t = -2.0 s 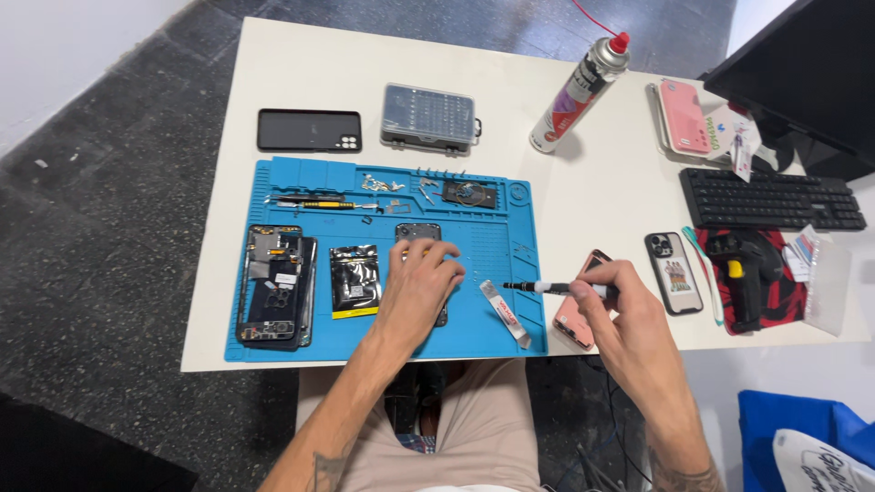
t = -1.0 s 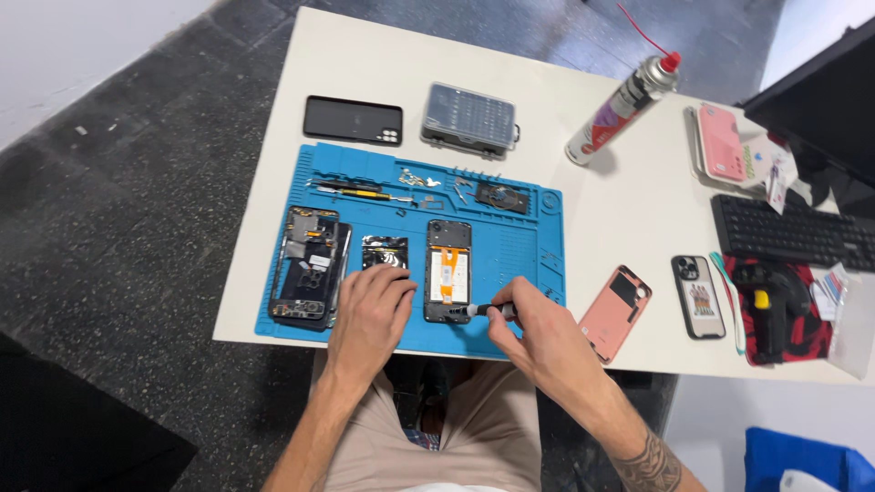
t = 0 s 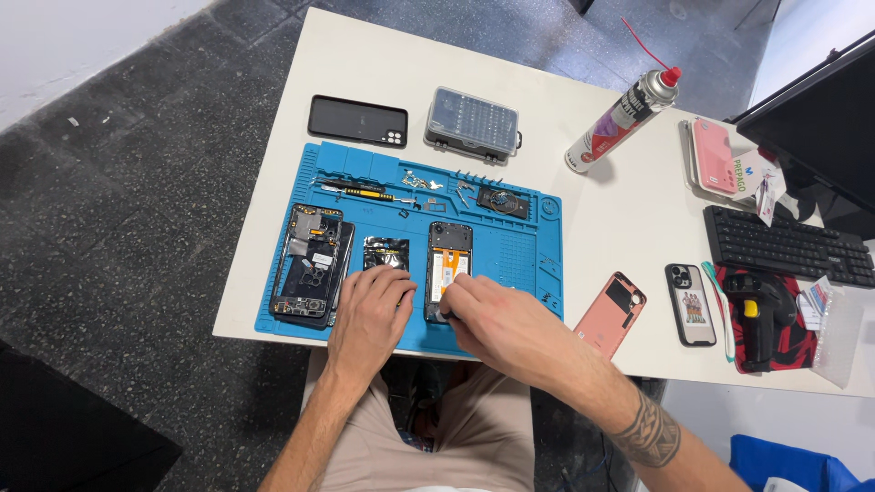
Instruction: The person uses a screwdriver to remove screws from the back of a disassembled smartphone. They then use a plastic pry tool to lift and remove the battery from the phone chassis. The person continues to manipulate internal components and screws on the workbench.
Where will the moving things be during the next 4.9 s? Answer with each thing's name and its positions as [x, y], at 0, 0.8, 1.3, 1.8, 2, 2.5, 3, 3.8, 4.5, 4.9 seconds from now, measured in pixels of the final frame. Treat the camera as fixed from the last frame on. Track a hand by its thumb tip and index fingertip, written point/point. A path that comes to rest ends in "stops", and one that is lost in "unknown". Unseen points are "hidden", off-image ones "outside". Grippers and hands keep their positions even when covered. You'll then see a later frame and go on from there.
right hand: [458, 320]/[455, 317] [445, 320]/[433, 315] [436, 304]/[441, 294] [435, 313]/[434, 294] [439, 299]/[445, 293] [440, 316]/[436, 296] [446, 320]/[434, 308] [438, 319]/[430, 300] [431, 302]/[439, 285] [441, 317]/[432, 302]

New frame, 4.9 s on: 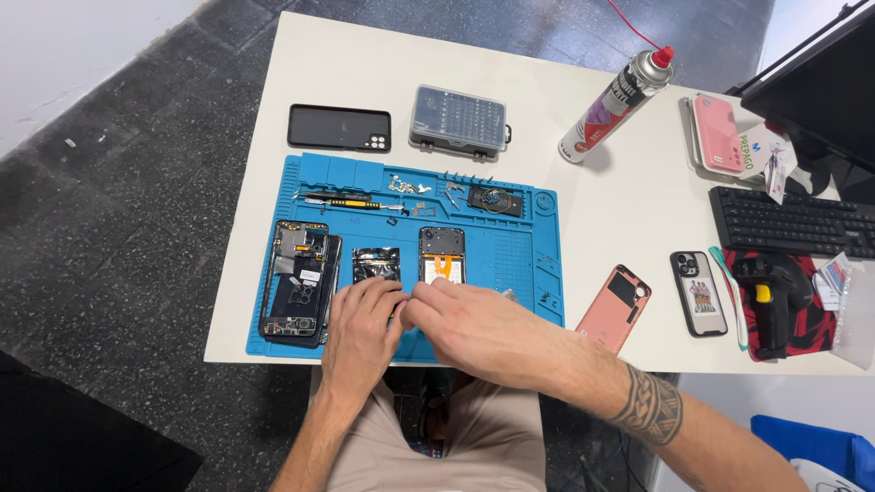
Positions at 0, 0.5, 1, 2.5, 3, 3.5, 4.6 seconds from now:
right hand: [431, 334]/[421, 318] [428, 326]/[425, 314] [429, 321]/[426, 310] [411, 337]/[434, 316] [435, 325]/[429, 313] stops

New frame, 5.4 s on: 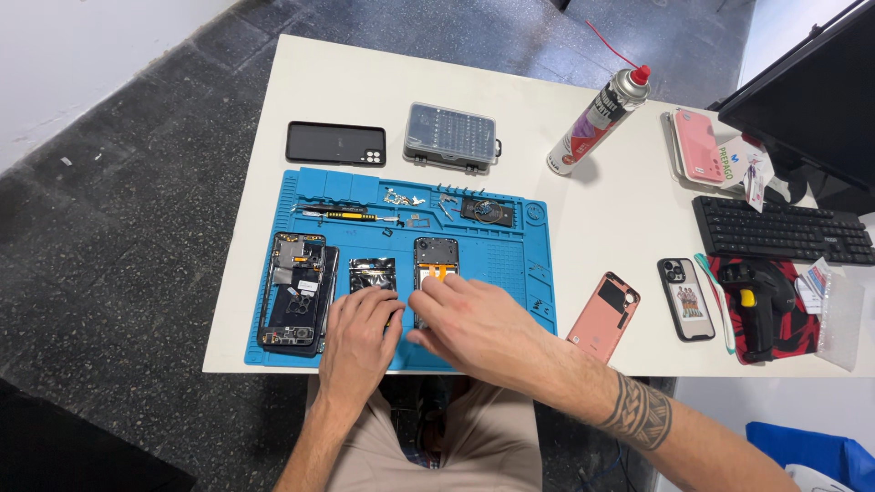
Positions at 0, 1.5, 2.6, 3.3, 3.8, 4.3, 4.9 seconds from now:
left hand: [400, 313]/[401, 308] [401, 314]/[400, 307] [398, 323]/[400, 309] [417, 341]/[413, 330] [422, 340]/[411, 327] [420, 340]/[414, 326] [417, 340]/[413, 336]
right hand: [418, 330]/[420, 311] [438, 335]/[424, 330] [425, 331]/[420, 327] [414, 327]/[432, 322] [437, 332]/[432, 331] [441, 333]/[431, 330] [414, 329]/[429, 325]

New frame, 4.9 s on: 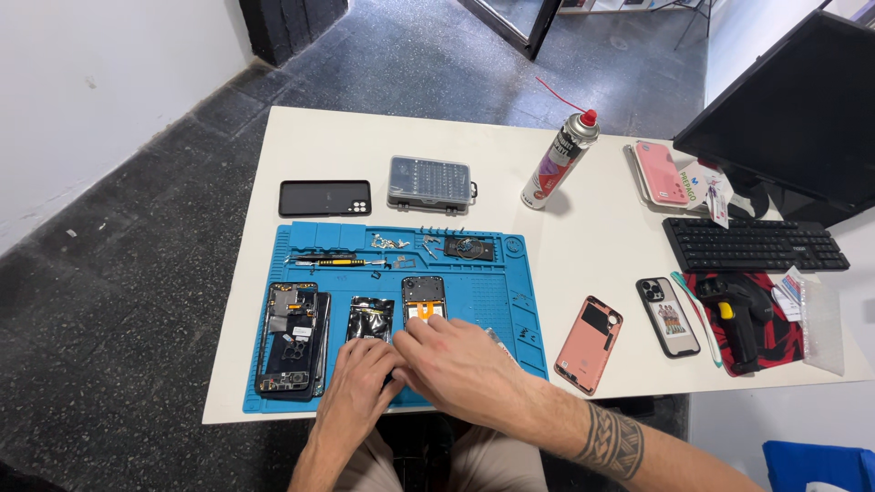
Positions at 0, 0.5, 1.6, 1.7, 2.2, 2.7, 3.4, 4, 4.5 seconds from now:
black and silver precision screwdriver: hidden hidden hidden hidden hidden hidden [458, 354] [494, 345] [486, 368]
left hand: [408, 377]/[404, 373] [408, 377]/[405, 373] [409, 378]/[405, 372] [414, 378]/[410, 370] [406, 379]/[410, 372] [405, 380]/[408, 370] [422, 380]/[414, 375] [424, 378]/[407, 376] [439, 350]/[437, 343]
right hand: [401, 365]/[415, 359] [400, 363]/[419, 353] [401, 366]/[418, 354] [413, 353]/[425, 351] [409, 350]/[421, 346] [434, 359]/[411, 352] [462, 361]/[457, 350] [510, 340]/[507, 346] [509, 361]/[504, 367]

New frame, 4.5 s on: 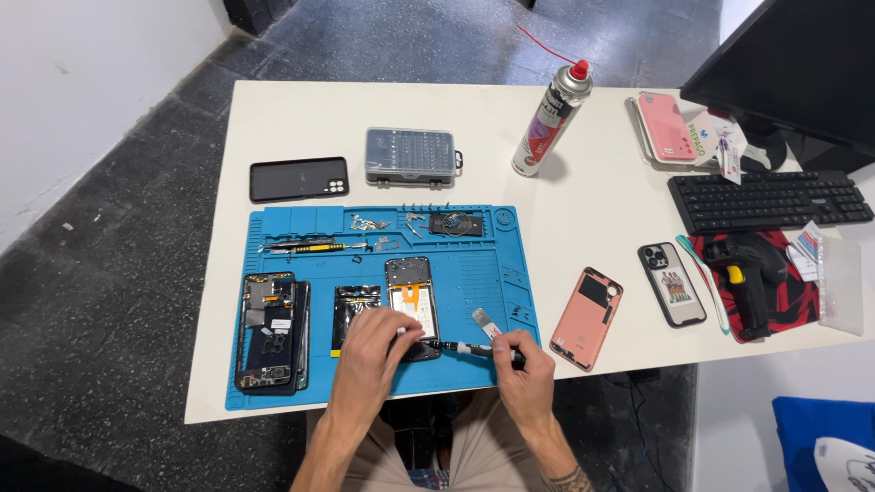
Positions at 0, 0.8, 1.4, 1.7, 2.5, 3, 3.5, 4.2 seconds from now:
black and silver precision screwdriver: [474, 350] [495, 333] [475, 334] [460, 318] stops
flat metal pry tool with red lettering: [489, 328] [489, 328] [489, 328] [489, 328] [478, 336] [486, 341] [454, 334] [454, 334]
left hand: [421, 337]/[419, 329] [447, 300]/[455, 278] [410, 366]/[401, 343] [411, 364]/[399, 342] [352, 334]/[357, 323] [279, 246]/[290, 234] [359, 299]/[366, 298] [364, 352]/[379, 334]
right hand: [499, 341]/[495, 347] [511, 333]/[509, 333] [460, 357]/[475, 337] [469, 351]/[477, 338] [496, 355]/[491, 349] [509, 373]/[498, 369] [453, 361]/[457, 336] [436, 357]/[437, 367]

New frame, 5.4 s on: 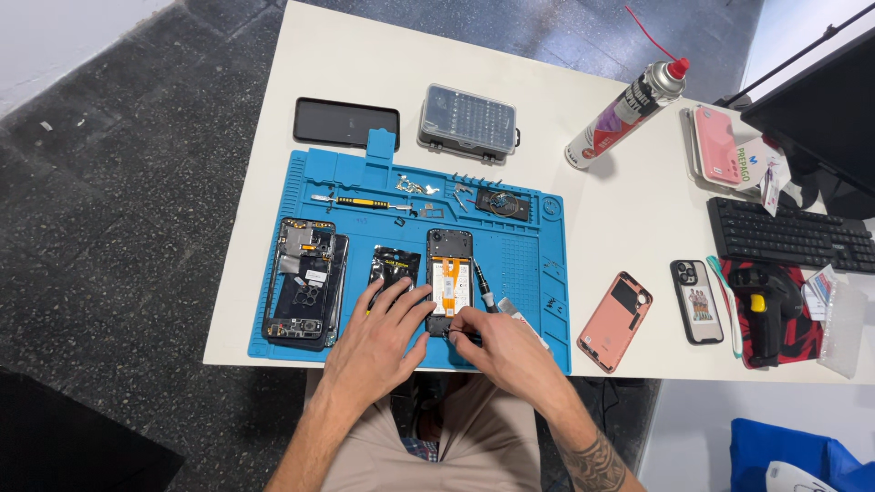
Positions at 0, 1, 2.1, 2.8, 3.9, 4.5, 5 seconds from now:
black and silver precision screwdriver: [485, 291] [485, 291] [485, 291] [485, 291] [485, 291] [497, 301] [517, 285]
right hand: [456, 335]/[460, 346] [452, 340]/[458, 341] [454, 329]/[464, 336] [450, 332]/[461, 340] [446, 339]/[453, 336] [509, 327]/[505, 333] [510, 333]/[503, 320]

